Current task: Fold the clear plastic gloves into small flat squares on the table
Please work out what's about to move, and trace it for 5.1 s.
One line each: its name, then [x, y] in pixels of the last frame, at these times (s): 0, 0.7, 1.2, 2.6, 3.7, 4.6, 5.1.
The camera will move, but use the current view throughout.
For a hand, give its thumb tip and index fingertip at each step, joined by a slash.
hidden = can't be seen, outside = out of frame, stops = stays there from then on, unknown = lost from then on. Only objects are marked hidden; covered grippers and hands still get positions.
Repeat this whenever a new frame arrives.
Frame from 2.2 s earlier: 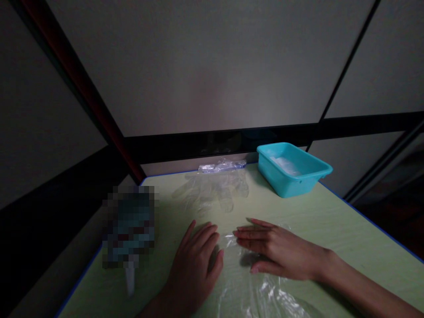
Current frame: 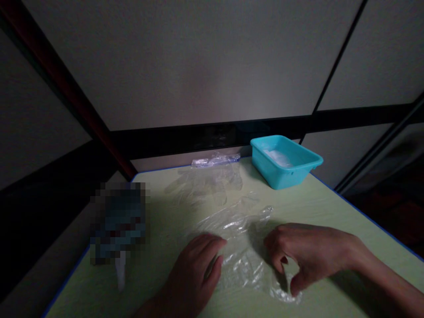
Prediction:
clear plastic glove: [242, 252] [240, 246] [241, 247] [240, 241] stops
left hand: [215, 256]/[229, 246] [226, 276]/[248, 269] [234, 299]/[253, 300] [246, 298]/[259, 294] [242, 299]/[252, 292] [236, 292]/[253, 287] [228, 281]/[246, 272]
right hand: [288, 292]/[284, 284] [288, 276]/[287, 286] [256, 232]/[250, 235] [259, 221]/[260, 227] [246, 252]/[243, 250] [243, 228]/[239, 224] [251, 219]/[240, 215]

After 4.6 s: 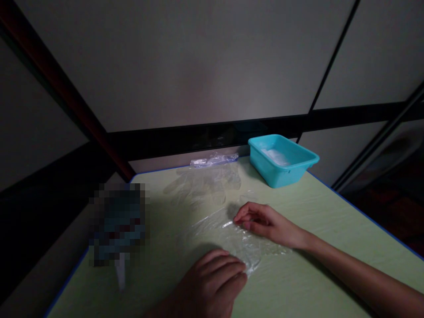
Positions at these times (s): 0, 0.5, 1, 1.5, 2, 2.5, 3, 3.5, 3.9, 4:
clear plastic glove: [237, 238] [239, 240] [242, 260] [241, 263] [233, 260] [227, 251] [226, 250] stops
left hand: [236, 289]/[252, 284] [228, 278]/[245, 269] [247, 308]/[261, 288] [238, 313]/[246, 251] [214, 247]/[219, 223] [213, 252]/[225, 233] [218, 239]/[227, 237] [211, 227]/[219, 229] [214, 231]/[222, 234] [211, 229]/[221, 232]
right hand: [242, 226]/[238, 223] [250, 218]/[239, 214] [246, 242]/[227, 235] [248, 233]/[235, 229] [258, 226]/[234, 214] [260, 220]/[241, 216] [245, 223]/[244, 234] [243, 263]/[247, 263] outside outside

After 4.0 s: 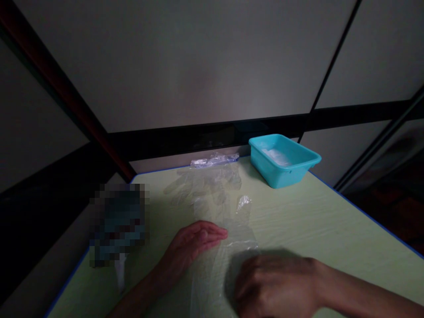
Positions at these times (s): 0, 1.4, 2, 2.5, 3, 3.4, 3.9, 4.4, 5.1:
clear plastic glove: [225, 250] [223, 240] stops
left hand: [211, 230]/[221, 233] [216, 243]/[231, 243] [210, 233]/[223, 241] [209, 231]/[223, 238] [211, 234]/[225, 239] [213, 238]/[226, 241] [215, 238]/[227, 242] stops
right hand: outside [249, 241]/[249, 244] [252, 256]/[240, 253] [247, 255]/[244, 253] [242, 259]/[234, 256] [242, 261]/[234, 256] [241, 258]/[236, 258] stops

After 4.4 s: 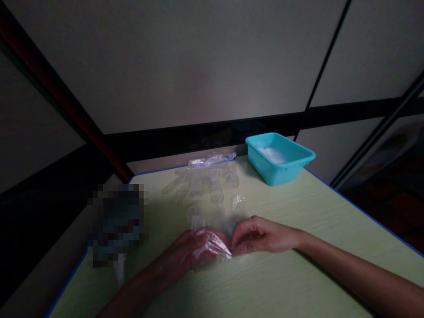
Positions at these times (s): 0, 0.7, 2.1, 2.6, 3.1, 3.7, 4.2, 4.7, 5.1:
clear plastic glove: [219, 236] [220, 235] [220, 234] [220, 234] [219, 234] [217, 233] [219, 232] [218, 233] [224, 249]
left hand: [212, 237]/[224, 241] [214, 238]/[224, 240] [215, 238]/[224, 242] [215, 239]/[224, 242] [215, 239]/[222, 242] [208, 228]/[218, 233] [206, 221]/[219, 224] [189, 224]/[218, 237] [220, 269]/[239, 256]
right hand: [238, 254]/[233, 255] [238, 256]/[233, 256] [237, 252]/[235, 256] [239, 252]/[235, 256] [237, 247]/[235, 253] [248, 256]/[235, 243] [236, 228]/[243, 232] [254, 262]/[243, 249] [247, 226]/[242, 227]

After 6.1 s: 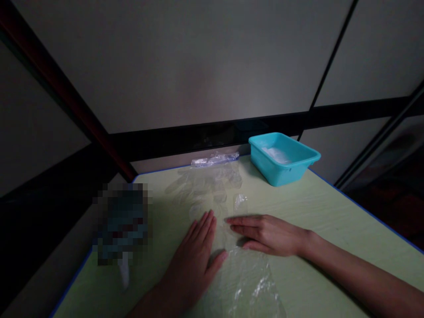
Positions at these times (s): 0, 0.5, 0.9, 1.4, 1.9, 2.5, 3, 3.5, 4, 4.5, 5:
clear plastic glove: [229, 251] [230, 251] [229, 251] [228, 253] [227, 251] [226, 252] [225, 253] [226, 253] [225, 239] [220, 228] [220, 230]
left hand: [222, 253]/[218, 222] [218, 250]/[227, 241] [221, 252]/[229, 237] [216, 243]/[225, 230] [218, 251]/[235, 243] [216, 247]/[234, 246] [216, 247]/[233, 248] [218, 248]/[234, 247] [213, 257]/[242, 250] [212, 229]/[224, 231] [210, 225]/[222, 222]
right hand: [242, 251]/[229, 233] [240, 253]/[227, 237] [240, 254]/[226, 238] [245, 262]/[236, 252] outside outside unknown

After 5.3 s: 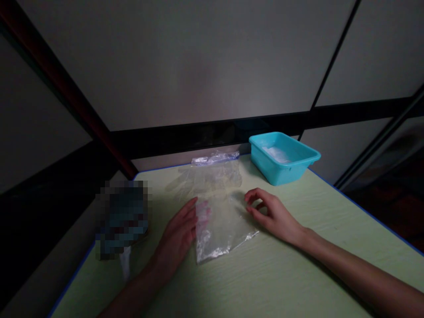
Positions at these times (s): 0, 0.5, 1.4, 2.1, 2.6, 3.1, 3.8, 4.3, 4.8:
clear plastic glove: [222, 224] [221, 231] [218, 228] [216, 227] [217, 228] [222, 233] [246, 261] [249, 257] [247, 255]
left hand: [200, 215]/[199, 200] [226, 256]/[226, 220] [228, 269]/[222, 229] [221, 251]/[219, 225] [218, 248]/[218, 224] [223, 257]/[223, 226] [223, 259]/[233, 241] [214, 243]/[219, 226] [230, 263]/[224, 228]
right hand: [248, 209]/[245, 203] [233, 270]/[220, 220] [246, 264]/[226, 227] [253, 273]/[237, 261] [255, 270]/[247, 266] [250, 258]/[241, 256] [239, 269]/[220, 223] [234, 242]/[234, 210] [229, 269]/[221, 221]

